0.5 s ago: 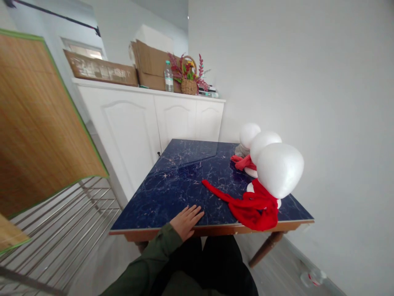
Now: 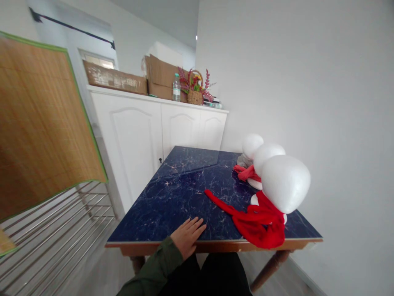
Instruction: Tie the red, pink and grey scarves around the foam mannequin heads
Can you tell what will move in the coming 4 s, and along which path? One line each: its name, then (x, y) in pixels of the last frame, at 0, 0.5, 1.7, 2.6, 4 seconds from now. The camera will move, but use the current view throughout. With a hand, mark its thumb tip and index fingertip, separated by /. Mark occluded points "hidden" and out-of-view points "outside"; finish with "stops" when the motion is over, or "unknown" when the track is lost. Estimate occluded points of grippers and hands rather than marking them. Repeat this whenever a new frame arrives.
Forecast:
red scarf: (260, 224) (267, 218) (263, 218) stops
left hand: (191, 246)/(207, 227) (215, 207)/(211, 207) (210, 189)/(211, 185) stops

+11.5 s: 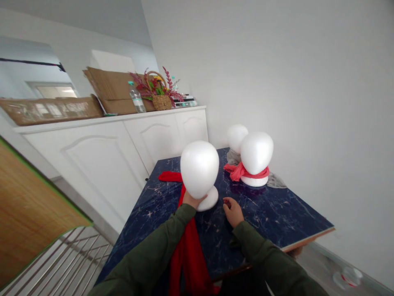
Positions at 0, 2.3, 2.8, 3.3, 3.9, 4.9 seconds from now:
white foam mannequin head: (257, 155) hidden (248, 158) (230, 160) (241, 174) (229, 185)
pink scarf: (239, 172) hidden (237, 177) (249, 182) (217, 187) (239, 234)

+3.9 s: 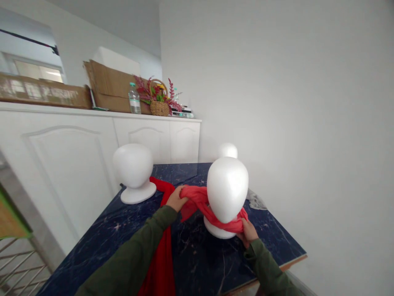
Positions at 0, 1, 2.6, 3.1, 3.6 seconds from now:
white foam mannequin head: (227, 192) (214, 202) stops
pink scarf: (202, 202) (218, 259) hidden (158, 223) (181, 227)
left hand: (188, 196)/(188, 188) (206, 239)/(202, 235) unknown

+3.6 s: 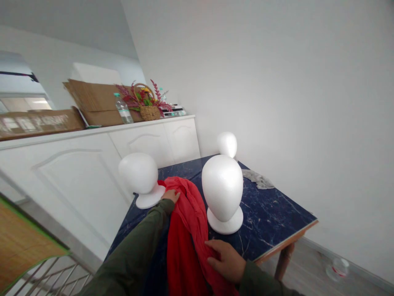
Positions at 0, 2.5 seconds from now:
white foam mannequin head: (222, 190) (118, 204)
pink scarf: (196, 218) (194, 226)
left hand: (187, 185)/(185, 181) (148, 229)/(115, 232)
right hand: (210, 262)/(204, 242) (231, 227)/(229, 214)

